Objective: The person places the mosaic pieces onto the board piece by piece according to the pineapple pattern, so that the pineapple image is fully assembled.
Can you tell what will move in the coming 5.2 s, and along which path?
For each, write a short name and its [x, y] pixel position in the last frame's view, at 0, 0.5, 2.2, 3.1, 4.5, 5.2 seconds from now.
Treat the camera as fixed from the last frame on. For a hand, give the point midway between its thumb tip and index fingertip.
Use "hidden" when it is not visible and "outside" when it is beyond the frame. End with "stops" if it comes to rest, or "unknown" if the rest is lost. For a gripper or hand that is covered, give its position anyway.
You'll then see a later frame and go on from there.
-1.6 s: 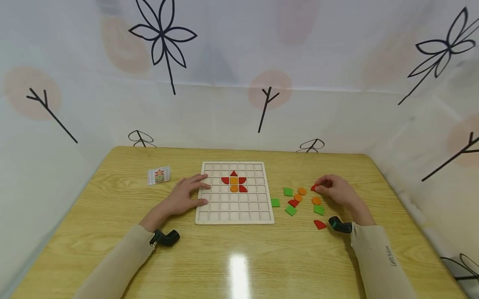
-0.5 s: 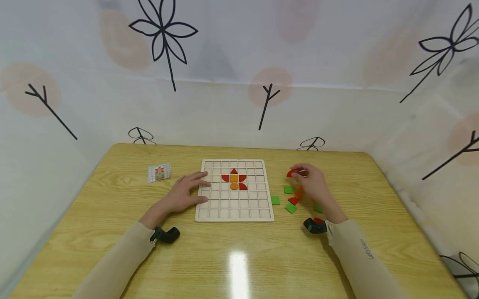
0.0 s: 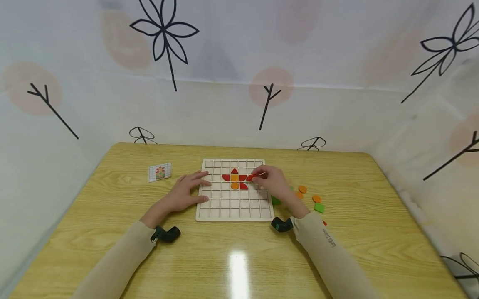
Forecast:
red quarter-circle tile: [251, 178] [227, 184] stops
green square tile: [289, 189] [289, 189] hidden [288, 190] [244, 189] [234, 194]
right hand: [262, 178] [238, 183] unknown

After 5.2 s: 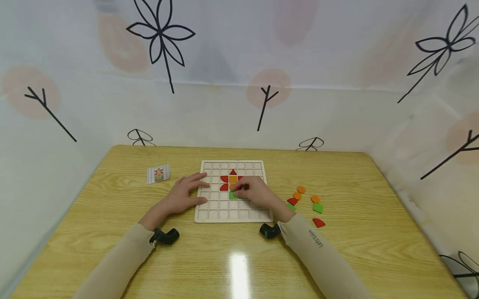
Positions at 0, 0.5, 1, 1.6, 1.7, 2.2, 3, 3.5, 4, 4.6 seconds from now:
orange round tile: [301, 189] [301, 189] [301, 189] [301, 189] [301, 189] [300, 190] [301, 188] [301, 186] [286, 182] [251, 191]
right hand: [242, 193] [242, 193] [266, 181] [309, 182] [309, 183] [310, 187] [311, 187] [312, 185] [298, 180] [263, 189]

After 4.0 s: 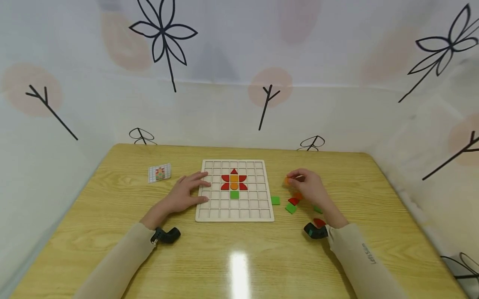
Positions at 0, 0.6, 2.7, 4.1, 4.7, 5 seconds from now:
orange round tile: [287, 181] [252, 190] [244, 195] stops
orange round tile: [299, 196] [299, 196] hidden [299, 193] [293, 181] [276, 180]
right hand: [299, 180] [265, 189] [273, 182] [309, 193] [302, 181] [284, 183]

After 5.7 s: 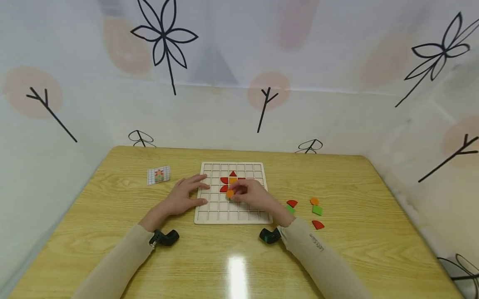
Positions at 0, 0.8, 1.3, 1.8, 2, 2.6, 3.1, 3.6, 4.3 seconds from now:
orange round tile: [314, 202] [314, 202] [314, 202] [314, 202] [314, 202] [314, 202] [316, 201] [317, 198] [306, 191]
right hand: [240, 196] [233, 198] [233, 199] [254, 193] [277, 190] [320, 197] [325, 201] [325, 198] [314, 191]

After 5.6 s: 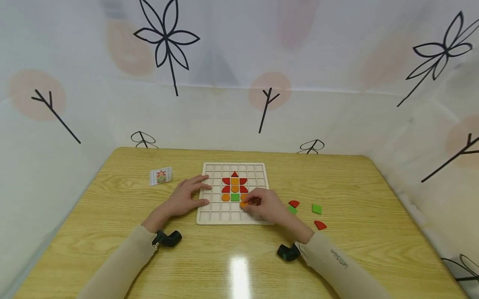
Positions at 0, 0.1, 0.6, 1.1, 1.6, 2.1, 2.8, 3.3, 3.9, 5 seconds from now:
green square tile: [276, 203] [276, 203] [276, 203] [276, 203] [276, 203] [276, 203] [276, 203] [278, 194] [263, 195] [245, 206]
right hand: [253, 207] [251, 207] [247, 209] [245, 209] [257, 201] [283, 200] [286, 203] [288, 194] [275, 195] [257, 206]

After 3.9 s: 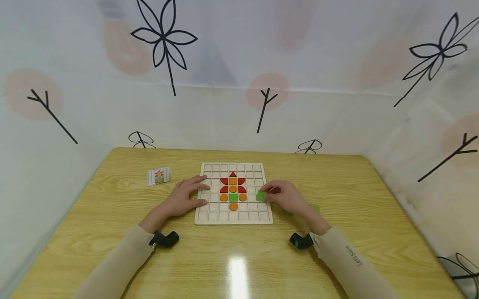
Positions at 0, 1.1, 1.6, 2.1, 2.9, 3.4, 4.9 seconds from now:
green square tile: [261, 195] [244, 206] stops
green square tile: [315, 208] [315, 208] [315, 208] [315, 208] [315, 208] [314, 208] [258, 200]
right hand: [273, 195] [255, 205] [255, 206] [267, 199] [320, 202] [322, 206] [270, 197]

